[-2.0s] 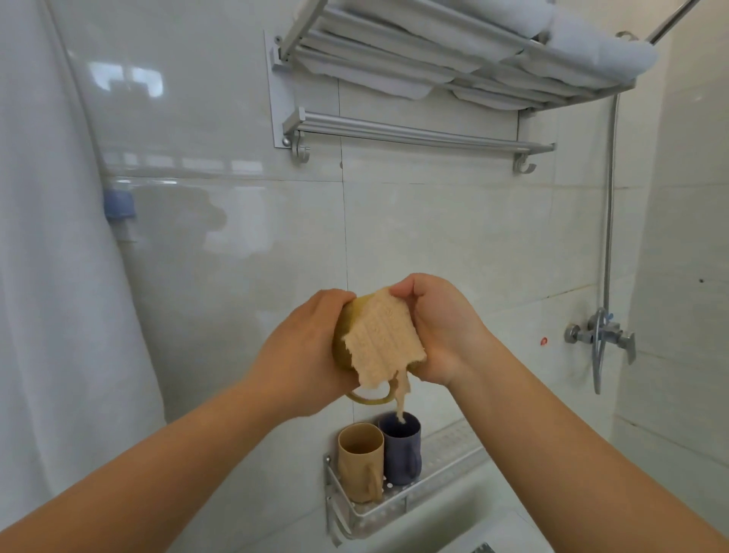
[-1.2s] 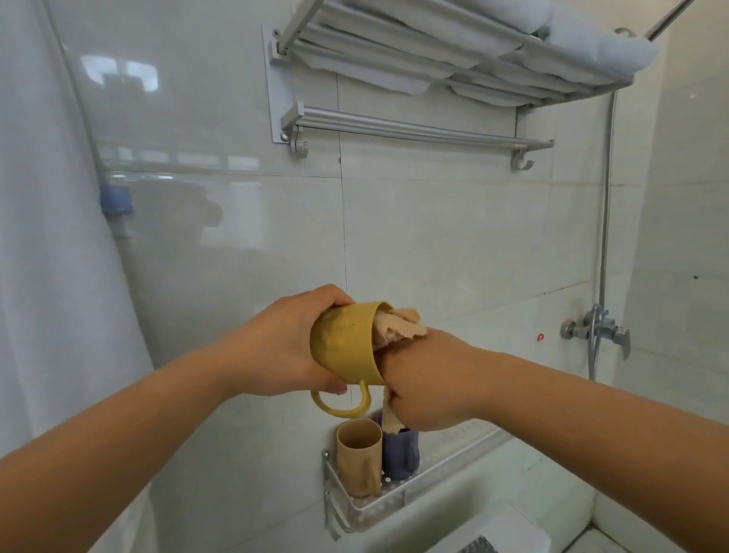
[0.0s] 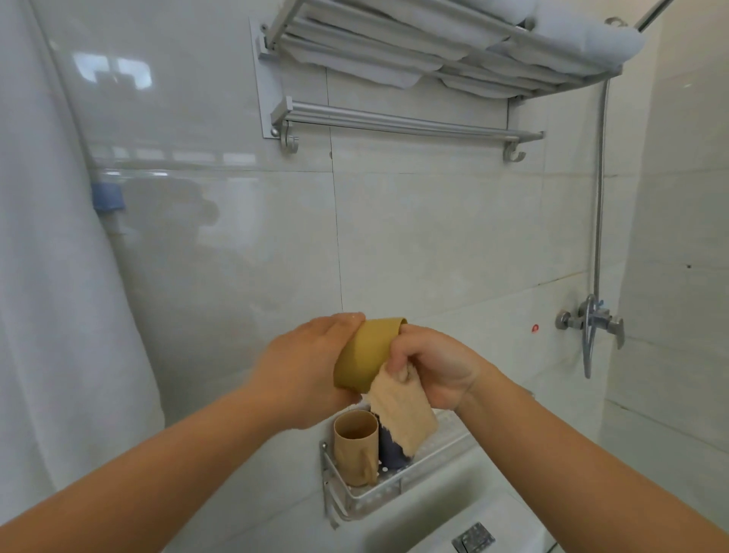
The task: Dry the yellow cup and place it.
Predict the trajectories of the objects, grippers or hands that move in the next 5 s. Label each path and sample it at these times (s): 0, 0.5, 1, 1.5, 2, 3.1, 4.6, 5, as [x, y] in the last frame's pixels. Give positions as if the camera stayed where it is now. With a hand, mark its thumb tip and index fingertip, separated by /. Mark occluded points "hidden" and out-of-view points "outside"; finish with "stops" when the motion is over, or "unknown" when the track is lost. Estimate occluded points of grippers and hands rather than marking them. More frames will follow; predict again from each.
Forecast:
yellow cup: [364, 351] [352, 347] [375, 371] [454, 364] [469, 365] [438, 405] hidden hidden
beige cloth: [402, 407] [418, 327] [456, 374] [496, 426] [514, 430] [486, 438] [356, 164] [347, 166]
left hand: [371, 386]/[367, 303] [369, 380]/[346, 321] [379, 391]/[378, 361] [447, 373]/[438, 369] [477, 376]/[467, 367] [437, 392]/[422, 379] [327, 90]/[317, 93] [319, 92]/[328, 109]
right hand: [389, 376]/[360, 370] [421, 302]/[413, 303] [455, 339]/[431, 320] [482, 353]/[462, 365] [488, 358]/[477, 363] [451, 387]/[460, 394] [349, 78]/[340, 86] [359, 84]/[355, 94]

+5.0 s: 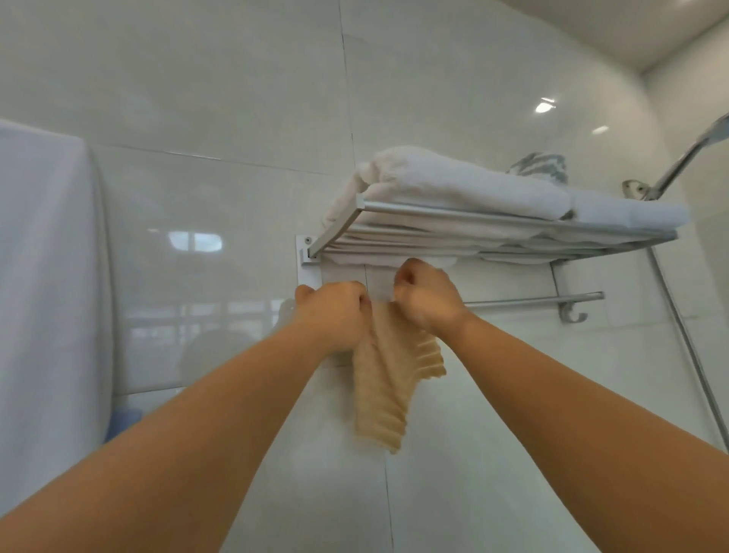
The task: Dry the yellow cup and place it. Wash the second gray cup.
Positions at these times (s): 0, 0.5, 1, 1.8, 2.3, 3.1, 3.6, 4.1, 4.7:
beige cloth: [391, 365] [377, 359] [358, 356] hidden hidden hidden hidden hidden hidden
left hand: [358, 294]/[367, 306] [356, 283]/[344, 302] [254, 370]/[256, 374] unknown
right hand: [398, 281]/[395, 288] [390, 292]/[394, 321] [368, 347]/[358, 368] unknown

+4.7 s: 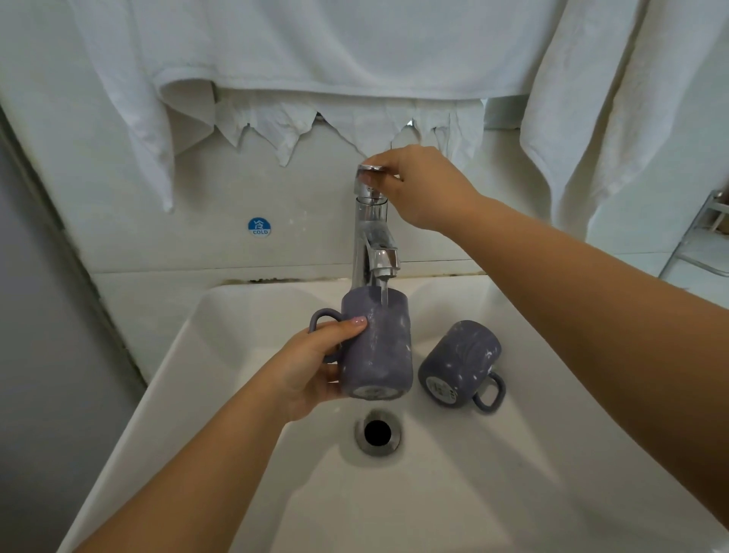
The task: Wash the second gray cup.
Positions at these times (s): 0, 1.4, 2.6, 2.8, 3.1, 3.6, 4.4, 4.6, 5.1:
gray-purple cup: [376, 342] [370, 344] [372, 347] [373, 347] [373, 348] [375, 348] [383, 342] [391, 329] [400, 319]
left hand: [367, 327]/[369, 332] [361, 323]/[365, 335] [350, 317]/[365, 326] [351, 321]/[364, 327] [350, 321]/[364, 328] [350, 318]/[368, 328] [369, 324]/[348, 313] [386, 336]/[362, 319] [386, 326]/[368, 318]
right hand: [363, 167]/[370, 185] [363, 299]/[357, 319] [355, 330]/[368, 300] [373, 303]/[369, 296] [365, 311]/[371, 296] [376, 299]/[374, 304] [369, 308]/[377, 309] [379, 300]/[386, 294] [392, 292]/[402, 278]

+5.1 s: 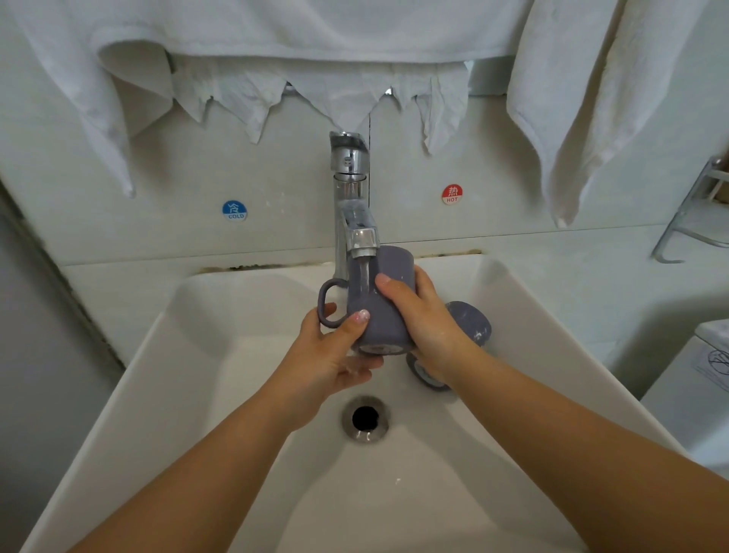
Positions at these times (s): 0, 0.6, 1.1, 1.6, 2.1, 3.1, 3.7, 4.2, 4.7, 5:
gray-purple cup: [380, 301] [364, 310] [352, 330] [354, 335] [346, 337] [355, 342] [348, 333] stops
left hand: [367, 310]/[351, 302] [329, 297]/[333, 307] [311, 304]/[337, 325] [330, 293]/[357, 317] [329, 289]/[354, 309] [337, 292]/[364, 314] [315, 284]/[354, 315] [321, 286]/[356, 314] [317, 286]/[356, 320] [324, 285]/[358, 317]
right hand: [373, 274]/[386, 259] [358, 281]/[380, 266] [350, 287]/[362, 264] [368, 274]/[355, 285] [339, 294]/[350, 280] [345, 275]/[354, 296] [346, 282]/[345, 277] [329, 297]/[346, 281] [346, 276]/[350, 296] [342, 276]/[352, 295]

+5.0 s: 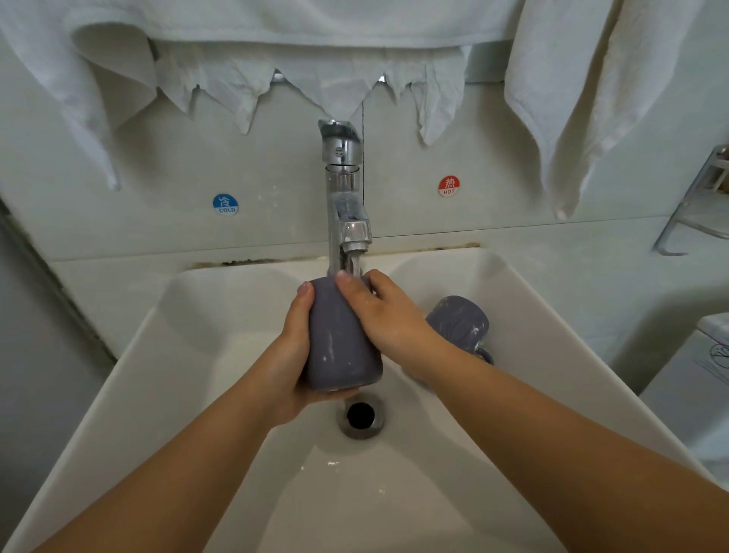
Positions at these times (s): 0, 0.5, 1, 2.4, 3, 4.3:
gray-purple cup: [343, 333] [368, 315] [363, 313] [345, 330] [340, 327] [341, 314]
left hand: [316, 280]/[352, 313] [382, 307]/[359, 279] [383, 312]/[358, 280] [308, 284]/[348, 309] [300, 282]/[344, 308] [296, 272]/[345, 293]
right hand: [334, 271]/[346, 291] [370, 261]/[378, 279] [371, 255]/[375, 280] [334, 291]/[344, 282] [324, 323]/[341, 259] [335, 312]/[341, 256]

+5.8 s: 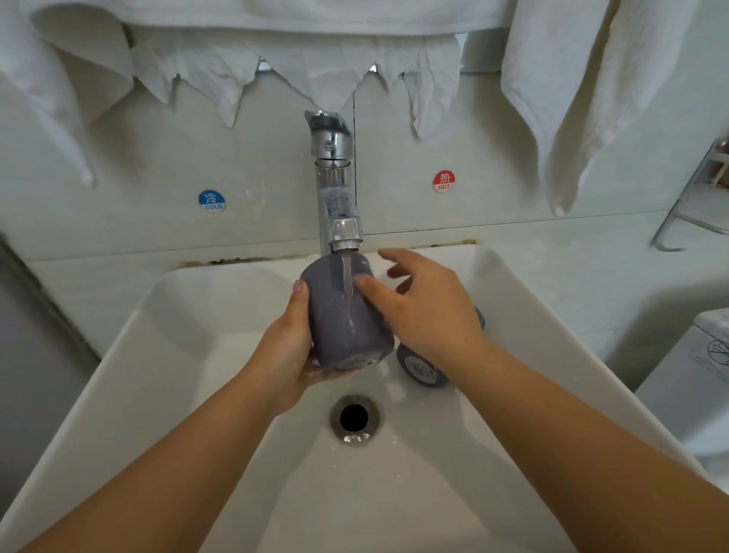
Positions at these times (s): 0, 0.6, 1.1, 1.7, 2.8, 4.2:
gray-purple cup: [346, 311] [358, 320] [361, 311] [331, 317] [344, 331] [324, 342]
left hand: [299, 278]/[338, 293] [347, 288]/[345, 278] [346, 293]/[327, 260] [304, 270]/[338, 295] [313, 278]/[344, 299] [320, 280]/[338, 300]
right hand: [359, 269]/[378, 241] [364, 266]/[366, 274] [373, 259]/[377, 271] [322, 310]/[348, 271] [332, 323]/[355, 302] [329, 297]/[322, 310]

